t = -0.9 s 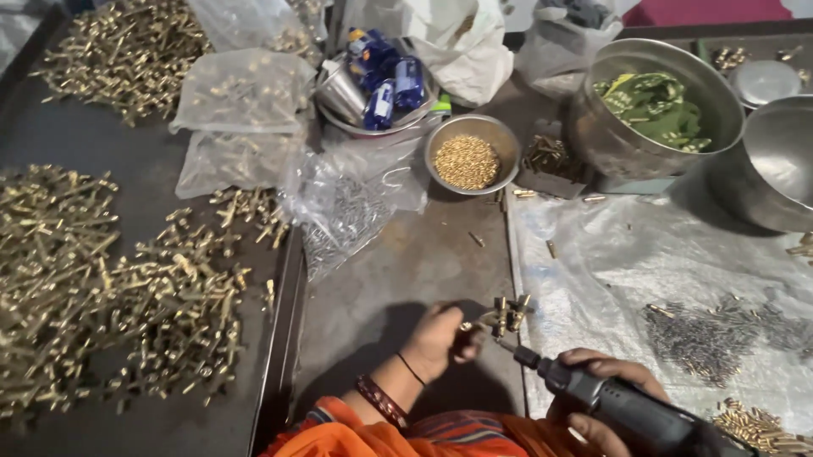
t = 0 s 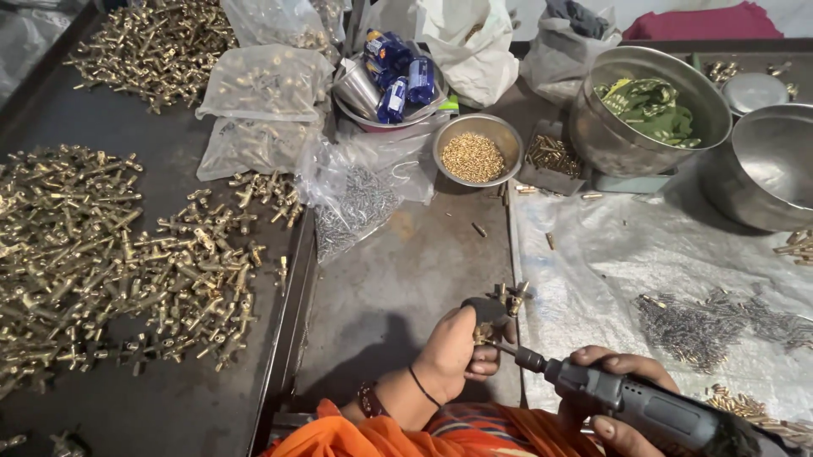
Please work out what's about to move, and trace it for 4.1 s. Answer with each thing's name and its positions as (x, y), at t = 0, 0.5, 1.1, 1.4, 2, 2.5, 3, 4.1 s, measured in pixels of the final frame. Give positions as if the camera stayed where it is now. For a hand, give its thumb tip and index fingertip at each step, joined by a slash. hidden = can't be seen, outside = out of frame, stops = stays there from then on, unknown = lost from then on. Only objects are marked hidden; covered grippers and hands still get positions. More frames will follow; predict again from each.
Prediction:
black electric screwdriver: (648, 409) (654, 413) (658, 417) (625, 418) (652, 417) (641, 403) (632, 411) (602, 416)
brass cross-shaped valve: (483, 333) (488, 350) hidden hidden hidden hidden hidden hidden
brass cross-shaped valve: (500, 294) (500, 294) (500, 294) (500, 294) (477, 336) (486, 336) (489, 342) hidden
left hand: (490, 307)/(504, 338) (504, 324)/(521, 342) (386, 284)/(379, 287) (456, 295)/(451, 278) (483, 315)/(489, 310) (492, 314)/(501, 338) (491, 319)/(502, 341) (339, 240)/(335, 225)
right hand: (598, 420)/(609, 364) (617, 427)/(617, 368) (598, 424)/(607, 375) (566, 434)/(578, 387) (587, 423)/(604, 379) (589, 415)/(599, 365) (580, 426)/(596, 375) (547, 424)/(563, 387)

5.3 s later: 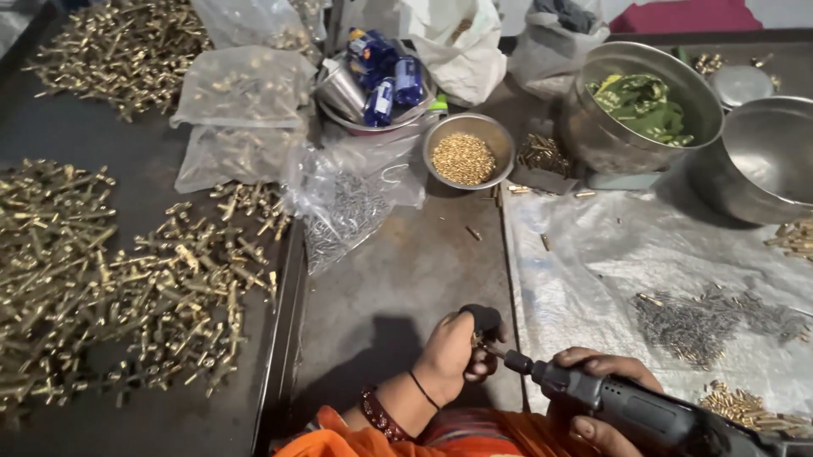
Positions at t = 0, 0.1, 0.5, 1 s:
black electric screwdriver: (629, 405) (631, 405) (634, 402) (585, 426)
right hand: (574, 420)/(591, 368) (579, 423)/(596, 368) (587, 419)/(595, 363) (581, 427)/(560, 409)

